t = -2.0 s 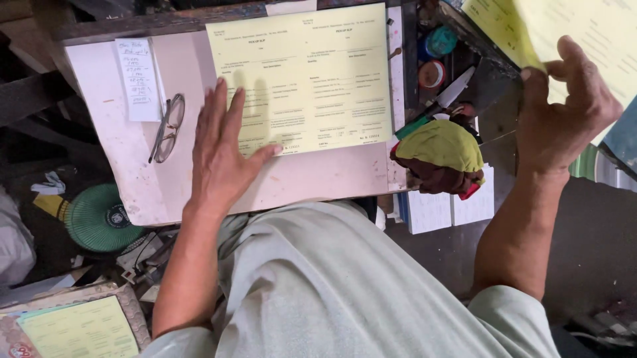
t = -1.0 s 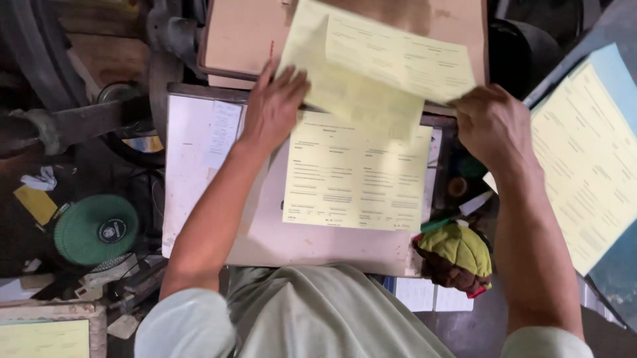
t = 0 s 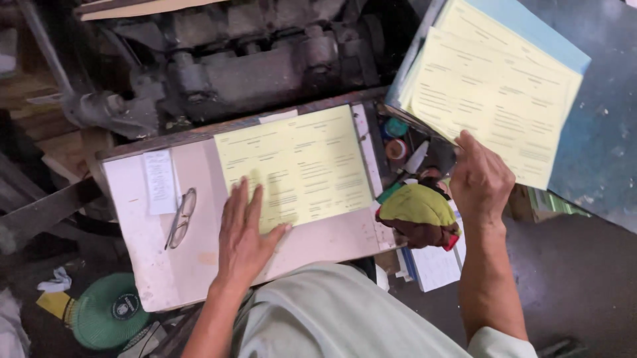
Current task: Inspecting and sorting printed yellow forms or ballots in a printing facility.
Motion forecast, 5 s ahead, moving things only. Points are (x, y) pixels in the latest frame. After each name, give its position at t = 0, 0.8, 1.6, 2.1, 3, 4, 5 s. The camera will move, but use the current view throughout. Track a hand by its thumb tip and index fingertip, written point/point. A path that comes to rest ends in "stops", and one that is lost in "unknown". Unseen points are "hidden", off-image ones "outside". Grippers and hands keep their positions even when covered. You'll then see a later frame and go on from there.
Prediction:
yellow printed form: hidden (243, 46) (285, 172) (291, 176) (291, 176) hidden hidden
yellow printed form: (490, 104) (373, 111) (236, 40) (236, 44) (236, 51) (290, 187) (290, 187)
yellow printed form: hidden (496, 86) (496, 86) (495, 93) (348, 82) hidden hidden
yellow printed form: hidden hidden hidden hidden (474, 91) (474, 127) (379, 128)
left hand: (288, 226)/(261, 185) (260, 105)/(231, 66) (267, 247)/(226, 209) (275, 239)/(248, 196) (252, 113)/(217, 73) (274, 243)/(247, 208) unknown
right hand: (463, 150)/(463, 132) (444, 156)/(435, 157) (299, 70)/(279, 41) (456, 142)/(464, 125) (410, 132)/(403, 132) (431, 142)/(433, 118) (455, 181)/(438, 175)

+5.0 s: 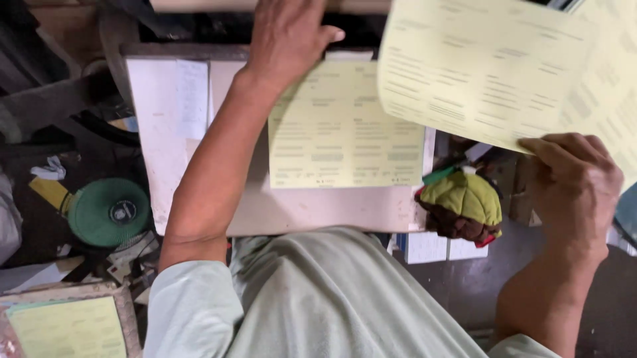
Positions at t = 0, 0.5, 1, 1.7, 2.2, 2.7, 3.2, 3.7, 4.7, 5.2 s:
yellow printed form: hidden (332, 78) (345, 109) (349, 112) (349, 112) hidden hidden hidden hidden hidden
yellow printed form: (483, 70) outside hidden hidden outside (321, 91) (339, 111) (359, 111) hidden hidden
yellow printed form: (609, 80) (609, 80) (609, 80) (635, 68) (483, 33) outside hidden hidden (334, 100) (343, 103)
right hand: (549, 154)/(530, 143) outside (449, 54)/(463, 20) (550, 124)/(575, 94) (547, 110)/(535, 106) outside (484, 85)/(531, 38) (551, 128)/(555, 115) outside (466, 81)/(482, 51)

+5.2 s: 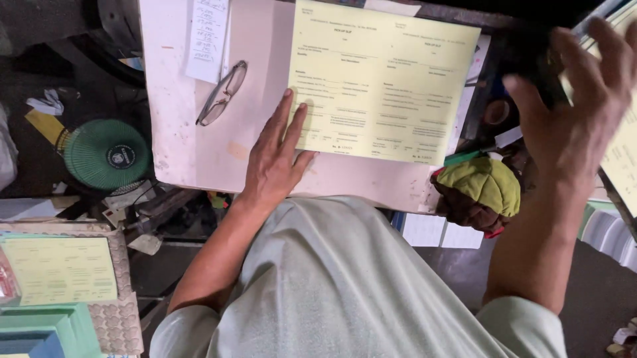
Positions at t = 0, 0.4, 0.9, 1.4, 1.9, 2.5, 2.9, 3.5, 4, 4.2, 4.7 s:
yellow printed form: (380, 85) (367, 105) (367, 105) (367, 105) hidden hidden hidden hidden hidden hidden hidden
yellow printed form: hidden hidden hidden outside (369, 79) (399, 121) (399, 121) hidden hidden hidden hidden
yellow printed form: (619, 119) (624, 93) (563, 65) outside hidden hidden hidden (351, 55) (370, 81) (369, 103) (369, 103)
yellow printed form: hidden hidden outside outside outside outside (556, 78) outside hidden hidden hidden
yellow printed form: hidden hidden hidden hidden hidden hidden outside outside outside outside (619, 151)
left hand: (316, 157)/(305, 108) (345, 122)/(333, 59) (435, 65)/(443, 53) (281, 53)/(297, 35) (318, 164)/(299, 105) (427, 162)/(445, 104) (423, 70)/(438, 46) (270, 105)/(287, 90) (313, 162)/(298, 105) (316, 162)/(300, 99) (504, 162)/(559, 145)
right hand: (520, 77)/(549, 46) (594, 159)/(627, 146) (594, 162)/(580, 161) outside (456, 17)/outside (595, 178)/(606, 164) (573, 181)/(566, 174) outside (475, 51)/(492, 23) (551, 122)/(588, 92) (572, 180)/(567, 172)

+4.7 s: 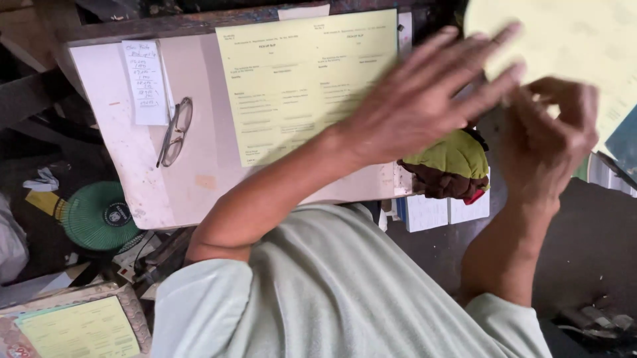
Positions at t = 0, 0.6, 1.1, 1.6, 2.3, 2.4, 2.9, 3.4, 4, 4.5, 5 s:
yellow printed form: hidden outside (286, 85) (288, 85) (288, 85) (288, 85) hidden hidden hidden hidden hidden
yellow printed form: (552, 50) outside outside outside outside outside (244, 40) (279, 77) (292, 83) (292, 83) hidden
yellow printed form: hidden outside outside (562, 3) outside outside outside hidden hidden outside (240, 72)
yellow printed form: hidden hidden hidden hidden hidden hidden outside outside (546, 10) outside outside
left hand: (451, 99)/(489, 63) (216, 17)/outside (258, 162)/(224, 116) (281, 153)/(252, 98) (374, 38)/(377, 24) (318, 10)/outside (204, 119)/(212, 97) (258, 164)/(216, 112) (467, 86)/(493, 43) outside (215, 152)/(196, 115)
right hand: (525, 95)/(517, 88) outside/(423, 1) outside (506, 56)/(531, 19) (531, 86)/(522, 78) (512, 69)/(500, 60) outside outside (499, 78)/(493, 53) outside/(455, 8) outside

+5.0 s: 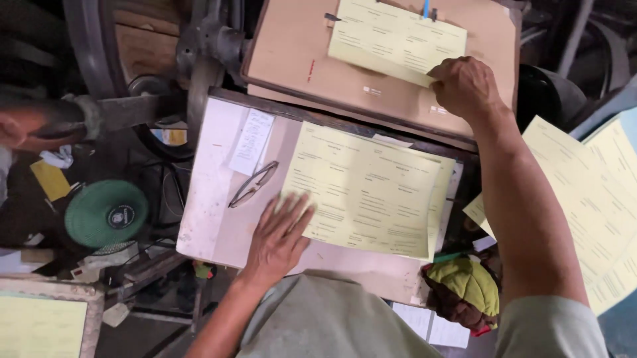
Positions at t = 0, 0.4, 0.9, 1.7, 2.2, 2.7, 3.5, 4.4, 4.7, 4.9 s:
yellow printed form: (358, 189) (375, 195) (386, 220) (386, 220) hidden hidden hidden hidden hidden hidden
yellow printed form: (398, 42) hidden hidden (369, 144) (379, 200) (377, 196) (377, 196) hidden hidden hidden
yellow printed form: (562, 194) (556, 195) (548, 236) (412, 62) (414, 34) (403, 45) (389, 59) (373, 197) (382, 203) (382, 203)
yellow printed form: hidden hidden (605, 208) (605, 208) (605, 208) (589, 210) (440, 109) hidden hidden hidden
yellow printed form: hidden hidden hidden hidden hidden hidden (619, 215) (619, 215) (614, 245) (604, 261)
left hand: (305, 232)/(311, 204) (328, 251)/(322, 202) (477, 264)/(512, 256) (310, 168)/(324, 159) (332, 257)/(322, 203) (370, 253)/(370, 204) (360, 126)/(364, 84) (329, 250)/(323, 206) (383, 249)/(395, 211) (486, 279)/(512, 258)
right hand: (438, 85)/(431, 79) (471, 197)/(494, 172) (532, 280)/(528, 259) (471, 104)/(464, 103) (447, 139)/(463, 106) (555, 249)/(582, 238) (518, 191)/(510, 190) (503, 206)/(548, 188) (548, 254)/(565, 241) (532, 271)/(528, 255)

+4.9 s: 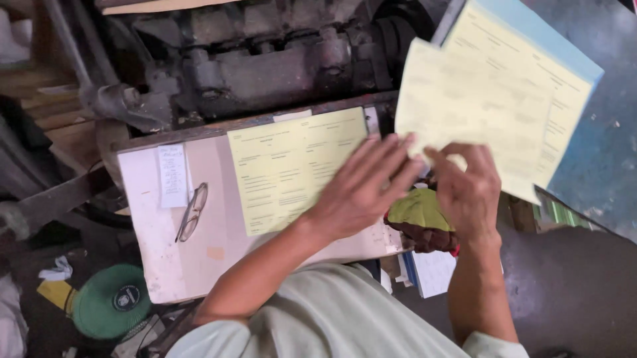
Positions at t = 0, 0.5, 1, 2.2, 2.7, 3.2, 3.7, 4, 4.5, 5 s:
yellow printed form: hidden (240, 41) (284, 181) (304, 192) (304, 192) hidden hidden hidden hidden hidden
yellow printed form: (476, 117) (326, 74) (238, 27) (246, 10) (266, 121) (300, 173) (302, 170) (302, 170) (302, 170) hidden
yellow printed form: (538, 75) (538, 75) (538, 75) (426, 103) (268, 41) (239, 15) (240, 31) (240, 39) (241, 52) (276, 183)
yellow printed form: hidden hidden hidden (498, 82) (498, 82) (498, 82) (503, 100) (448, 113) (296, 66) (252, 38)
left hand: (399, 188)/(406, 157) (256, 108)/(228, 72) (256, 233)/(240, 206) (327, 133)/(331, 119) (235, 169)/(241, 153) (286, 245)/(246, 199) (332, 205)/(316, 163) (387, 161)/(391, 151) (249, 119)/(235, 93) (275, 239)/(240, 204)
right hand: (446, 161)/(433, 149) (404, 107)/(396, 111) (305, 51)/(300, 41) (474, 165)/(465, 163) (336, 51)/(332, 56) (327, 102)/(322, 75) (469, 140)/(472, 124) (456, 167)/(443, 161) (369, 86)/(366, 90) (308, 70)/(302, 53)

